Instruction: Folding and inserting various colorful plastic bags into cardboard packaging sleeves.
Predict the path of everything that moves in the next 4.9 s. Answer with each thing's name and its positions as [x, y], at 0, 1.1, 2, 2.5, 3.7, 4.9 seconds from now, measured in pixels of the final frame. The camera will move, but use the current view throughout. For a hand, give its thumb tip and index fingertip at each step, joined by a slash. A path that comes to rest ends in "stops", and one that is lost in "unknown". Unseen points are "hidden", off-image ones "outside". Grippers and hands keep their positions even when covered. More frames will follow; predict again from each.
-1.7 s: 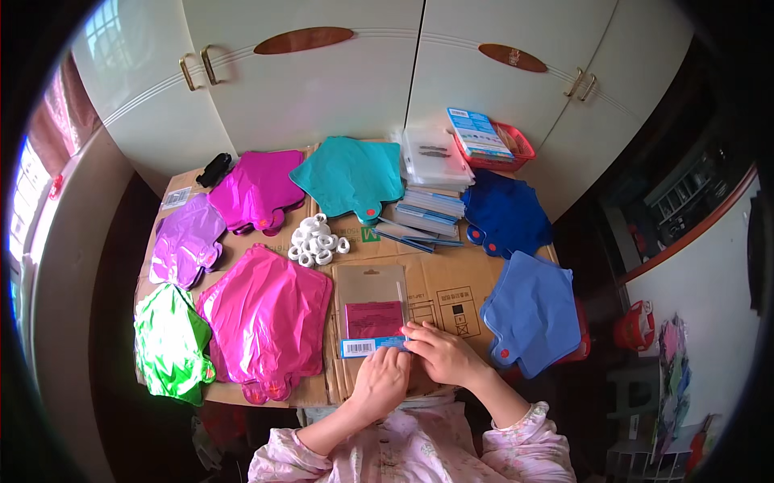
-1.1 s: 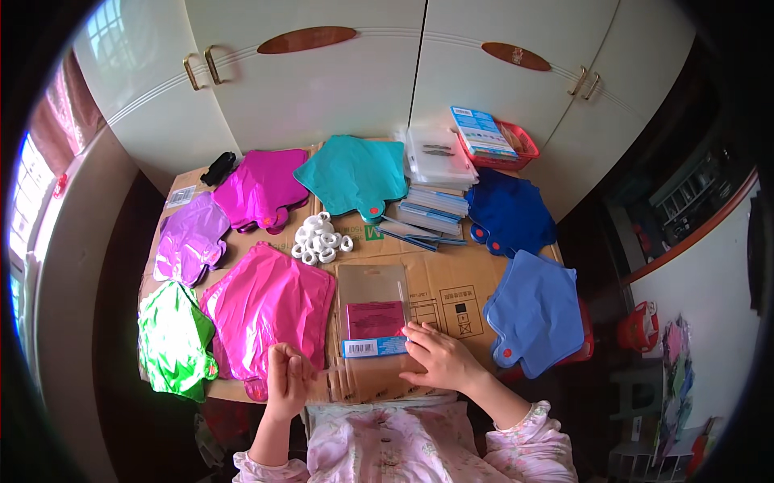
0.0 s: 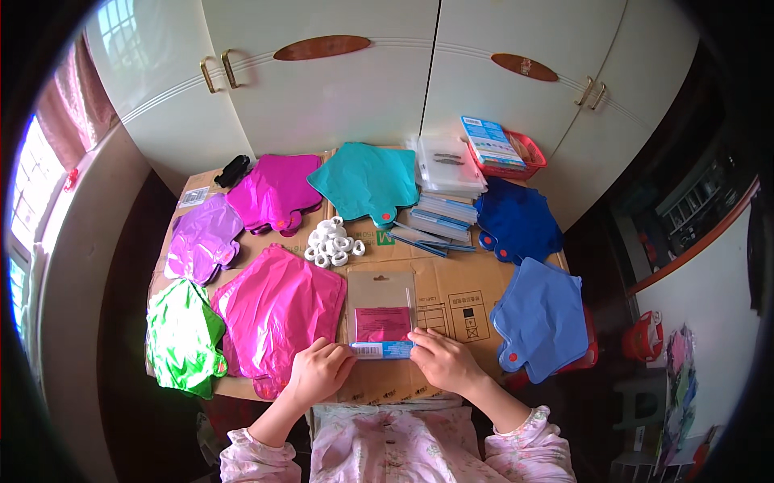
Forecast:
clear packet with pink balloons and blue label: [381, 318] [388, 313] [398, 326] [415, 376] [511, 342] hidden
left hand: [351, 360]/[346, 357] [365, 353]/[355, 339] [365, 366]/[358, 354] [389, 395]/[394, 391] [364, 352]/[383, 345] [291, 410]/[291, 409]
right hand: [417, 355]/[418, 351] [417, 347]/[421, 331] [429, 363]/[424, 367] [434, 382]/[429, 373] [537, 341]/[535, 336] [494, 346]/[495, 326]

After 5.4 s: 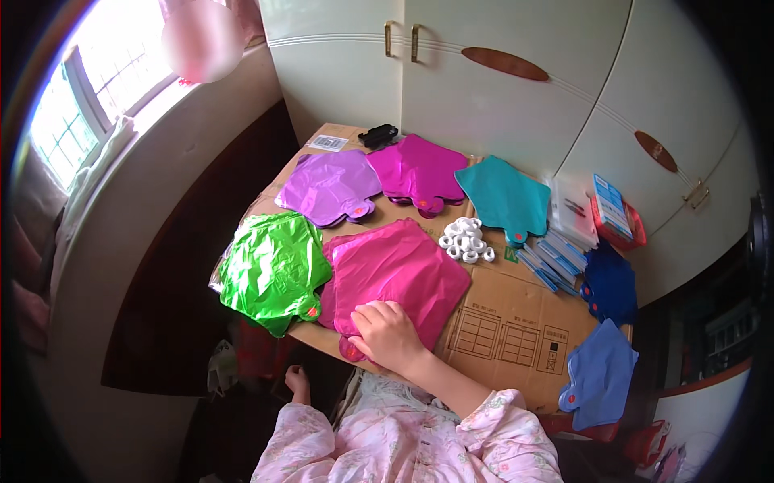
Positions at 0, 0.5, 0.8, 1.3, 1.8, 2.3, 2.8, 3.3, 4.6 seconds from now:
pink star foil balloon: [393, 278] [392, 278] [392, 278] [393, 281] [394, 283] [395, 280] [399, 270] [471, 235] [506, 336]
left hand: [301, 367]/[299, 366] [309, 370]/[309, 373] [301, 363]/[302, 361] [282, 367]/[280, 365] [286, 357]/[291, 359] [243, 347]/[236, 344] [359, 323]/[355, 298] [373, 335]/[370, 280] [463, 357]/[487, 330]
right hand: [355, 339]/[356, 316] [353, 326]/[355, 325] [351, 327]/[360, 327] [353, 316]/[363, 316] [356, 318]/[367, 316] [365, 312]/[374, 311] [375, 303]/[375, 303] [528, 221]/[521, 218] [560, 366]/[575, 359]

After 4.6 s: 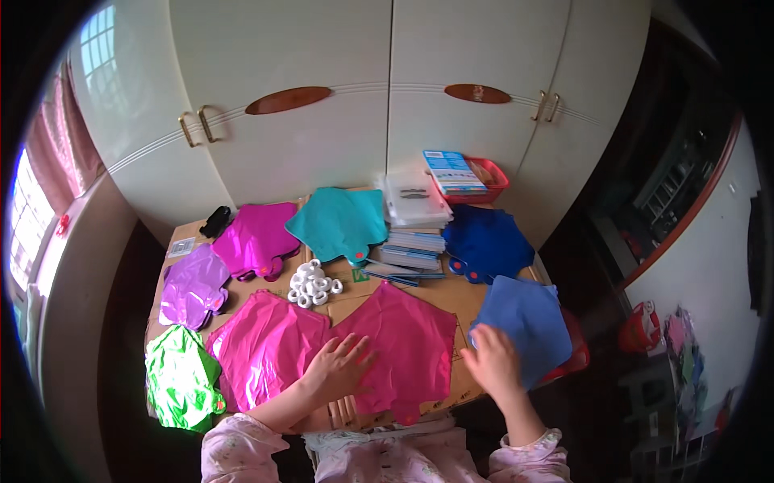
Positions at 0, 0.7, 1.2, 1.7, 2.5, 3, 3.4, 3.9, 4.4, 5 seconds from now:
light blue star foil balloon: [526, 326] [526, 326] [527, 327] [539, 319] [552, 235] [494, 240] [494, 242] [494, 239] [514, 224] [442, 128]
dark blue star foil balloon: [487, 242] [487, 242] [487, 242] [487, 242] [487, 242] [487, 242] [455, 240] [462, 241] [505, 235] [392, 111]
left hand: [368, 385]/[375, 352] [463, 343]/[475, 324] [473, 344]/[487, 335] [477, 350]/[494, 349] [474, 337]/[488, 325] [423, 255]/[426, 248] [442, 259]/[442, 250] [455, 267]/[457, 254] [455, 276]/[462, 265] [409, 259]/[407, 251]
right hand: [465, 349]/[476, 337] [489, 342]/[493, 343] [490, 343]/[494, 345] [560, 332]/[560, 330] [510, 244]/[502, 242] [458, 261]/[461, 261] [459, 252]/[459, 250] [463, 246]/[465, 247] [529, 223]/[532, 220] [403, 163]/[395, 160]

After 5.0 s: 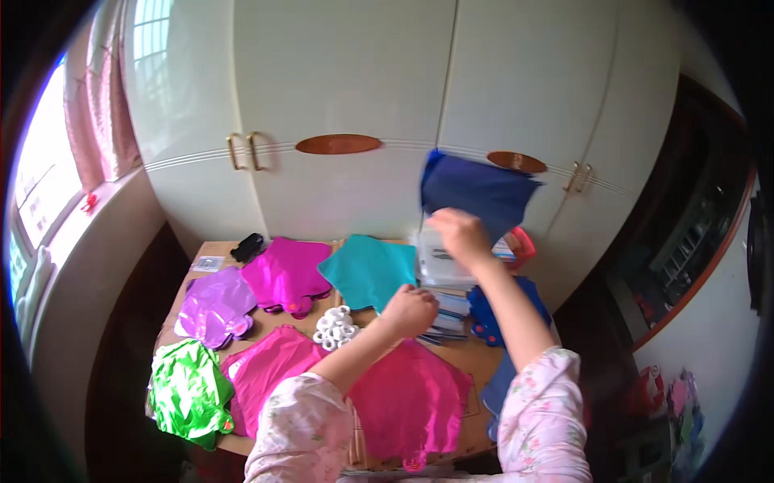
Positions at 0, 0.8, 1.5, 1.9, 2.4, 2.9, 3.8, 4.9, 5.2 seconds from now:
light blue star foil balloon: [478, 196] [369, 263] [343, 245] [327, 233] [294, 267] [298, 267] hidden [223, 298] [221, 299]
dark blue star foil balloon: [435, 175] [323, 271] hidden hidden [244, 275] [245, 272] hidden hidden hidden
teal star foil balloon: [369, 270] [357, 297] [396, 222] [297, 223] hidden hidden hidden hidden hidden
magenta star foil balloon: [288, 273] [288, 273] [288, 273] [288, 273] [288, 273] [276, 295] [346, 203] hidden hidden
left hand: [431, 316]/[429, 309] [341, 319]/[343, 312] [351, 307]/[350, 302] [269, 299]/[270, 291] [250, 316]/[254, 307] [261, 309]/[263, 292] [275, 307]/[283, 301] [211, 337]/[207, 326] [207, 338]/[204, 333]
right hand: [439, 227]/[431, 223] [362, 301]/[362, 297] [425, 219]/[436, 211] [290, 260]/[292, 260] [269, 304]/[274, 303] [273, 292]/[279, 290] [377, 186]/[377, 187] [225, 343]/[228, 342] [224, 347]/[226, 343]

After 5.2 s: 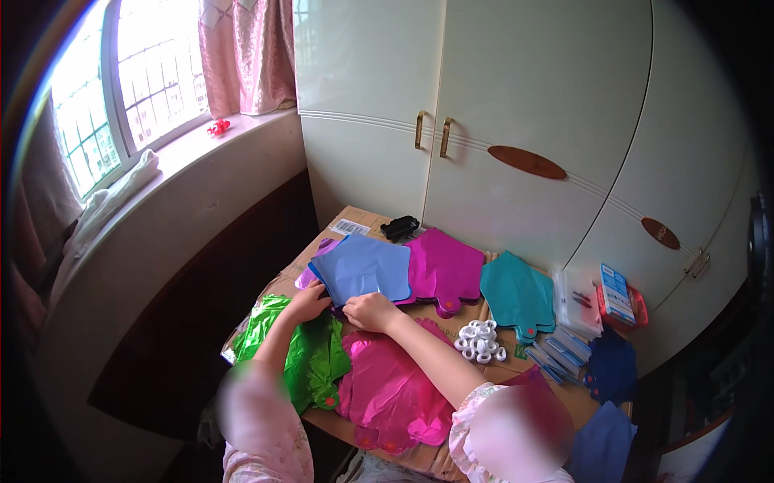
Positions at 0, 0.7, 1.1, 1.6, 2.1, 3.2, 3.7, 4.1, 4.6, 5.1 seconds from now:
light blue star foil balloon: [364, 269] [363, 269] [356, 270] [342, 272] [303, 341] [301, 340] [302, 338] [358, 371] [440, 407] [515, 431]
lavender star foil balloon: [316, 266] [337, 295] [385, 232] [318, 247] [247, 348] hidden hidden hidden hidden hidden
green star foil balloon: [298, 351] [298, 351] [298, 351] [298, 351] [298, 351] [278, 405] [277, 395] [356, 273] [619, 356] [508, 428]
left hand: [330, 301]/[326, 294] [329, 302]/[319, 285] [336, 303]/[315, 278] [301, 337]/[286, 299] [281, 355]/[276, 330] [276, 403]/[277, 400] [265, 383]/[246, 374] [271, 381]/[244, 360] [439, 439]/[435, 392] [471, 455]/[478, 430]
right hand: [348, 317]/[352, 313] [349, 301]/[352, 298] [414, 243]/[417, 254] [325, 322]/[317, 319] [303, 407]/[303, 403] [295, 393]/[294, 387] [295, 386]/[294, 378] [397, 279]/[393, 276] [588, 430]/[592, 425] outside/[470, 482]

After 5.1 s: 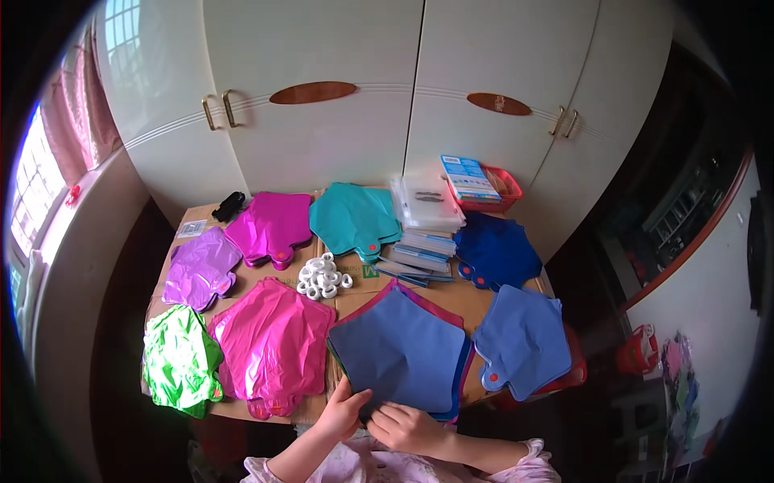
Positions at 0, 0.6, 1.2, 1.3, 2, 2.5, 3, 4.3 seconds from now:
pink star foil balloon: [411, 308] [418, 313] [397, 349] [398, 348] [389, 367] [402, 374] [422, 388] hidden
light blue star foil balloon: [399, 353] [394, 366] [389, 343] [390, 343] [382, 369] [391, 373] [415, 385] [394, 379]
left hand: [368, 392]/[364, 365] [353, 401]/[353, 373] [344, 381]/[326, 345] [338, 387]/[314, 347] [400, 431]/[409, 429] [400, 436]/[404, 439] [395, 445]/[398, 438] [387, 430]/[405, 442]
right hand: [381, 429]/[376, 421] [469, 376]/[465, 355] [437, 339]/[459, 307] [436, 333]/[451, 303] [424, 356]/[433, 330] [420, 336]/[431, 309] [398, 316]/[402, 314] [388, 309]/[397, 310]

